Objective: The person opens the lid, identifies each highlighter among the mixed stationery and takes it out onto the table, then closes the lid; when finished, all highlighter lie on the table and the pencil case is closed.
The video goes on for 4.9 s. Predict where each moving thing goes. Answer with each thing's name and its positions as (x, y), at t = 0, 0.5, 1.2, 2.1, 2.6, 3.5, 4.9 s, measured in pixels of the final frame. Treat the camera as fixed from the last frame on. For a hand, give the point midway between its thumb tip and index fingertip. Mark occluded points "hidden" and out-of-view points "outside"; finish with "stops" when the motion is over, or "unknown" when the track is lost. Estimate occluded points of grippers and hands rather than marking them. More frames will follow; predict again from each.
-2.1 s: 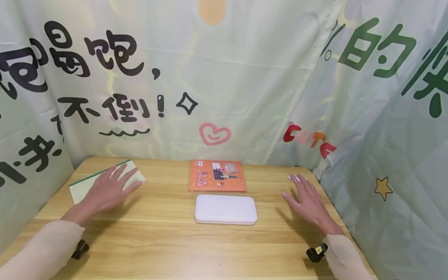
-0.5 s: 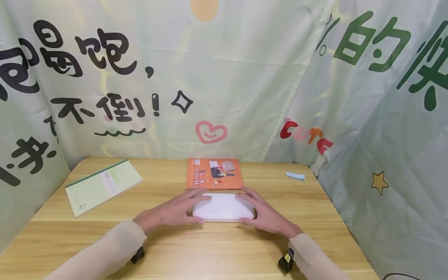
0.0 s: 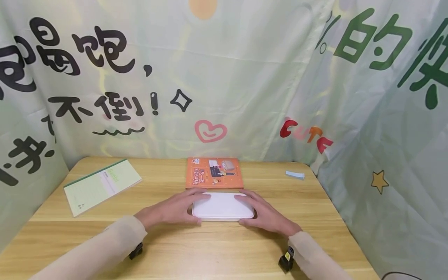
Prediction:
white plastic pencil case: (222, 206) (222, 206) (222, 206) (222, 205) (222, 201) (223, 197) (222, 196)
left hand: (209, 210) (209, 210) (209, 210) (206, 189) (197, 185) (203, 203) (204, 201)
right hand: (240, 209) (240, 209) (240, 209) (250, 199) (250, 200) (250, 198) (247, 201)

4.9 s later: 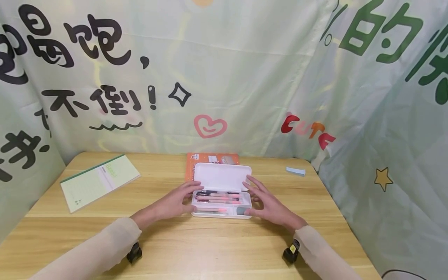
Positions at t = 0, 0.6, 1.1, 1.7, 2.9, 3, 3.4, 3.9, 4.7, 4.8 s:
orange-pink highlighter: (219, 198) (219, 198) (219, 198) (221, 198) (172, 182) (168, 183) (163, 190) stops
left hand: (204, 198) (205, 197) (205, 202) (205, 199) (159, 180) (155, 182) (153, 190) stops

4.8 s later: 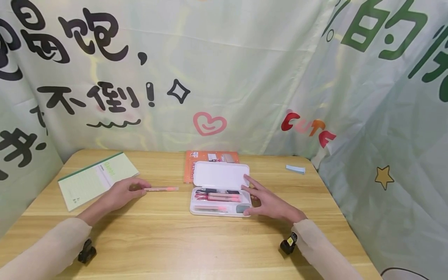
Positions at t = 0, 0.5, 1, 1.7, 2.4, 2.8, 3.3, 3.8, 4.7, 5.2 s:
left hand: (151, 190) (156, 185) (188, 189) (211, 196) (214, 198) (213, 198) (213, 199) (214, 199) (217, 200) (216, 191)

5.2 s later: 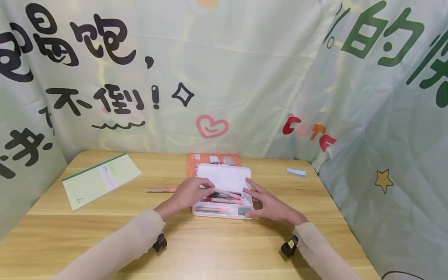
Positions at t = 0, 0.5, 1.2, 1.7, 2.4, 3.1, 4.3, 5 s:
orange-pink highlighter: (225, 192) (221, 192) (174, 184) (161, 195) stops
left hand: (218, 192) (210, 188) (162, 182) (148, 194) (148, 201) (148, 200) (200, 206) (204, 210)

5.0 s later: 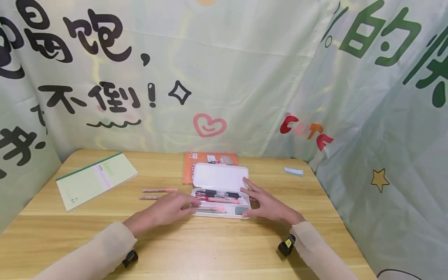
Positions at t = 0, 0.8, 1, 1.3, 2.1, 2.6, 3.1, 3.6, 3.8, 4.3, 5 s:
orange-pink highlighter: (211, 208) (211, 207) (211, 207) (211, 207) (205, 204) (172, 198) (155, 204) (156, 205) (155, 205) (156, 205) (149, 205)
left hand: (201, 210) (201, 210) (200, 210) (197, 208) (194, 201) (156, 198) (141, 206) (144, 207) (143, 207) (144, 206) (173, 203)

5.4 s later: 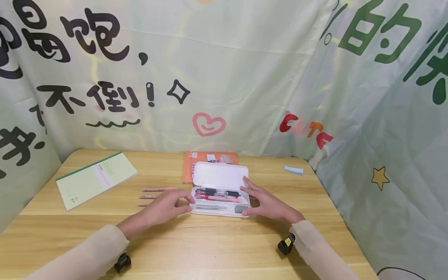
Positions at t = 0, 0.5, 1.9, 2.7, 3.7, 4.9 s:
pale gray-green pen: (211, 208) (212, 209) (211, 207) (210, 207) (204, 206) (160, 207)
left hand: (196, 208) (202, 212) (202, 211) (198, 215) (194, 208) (146, 207)

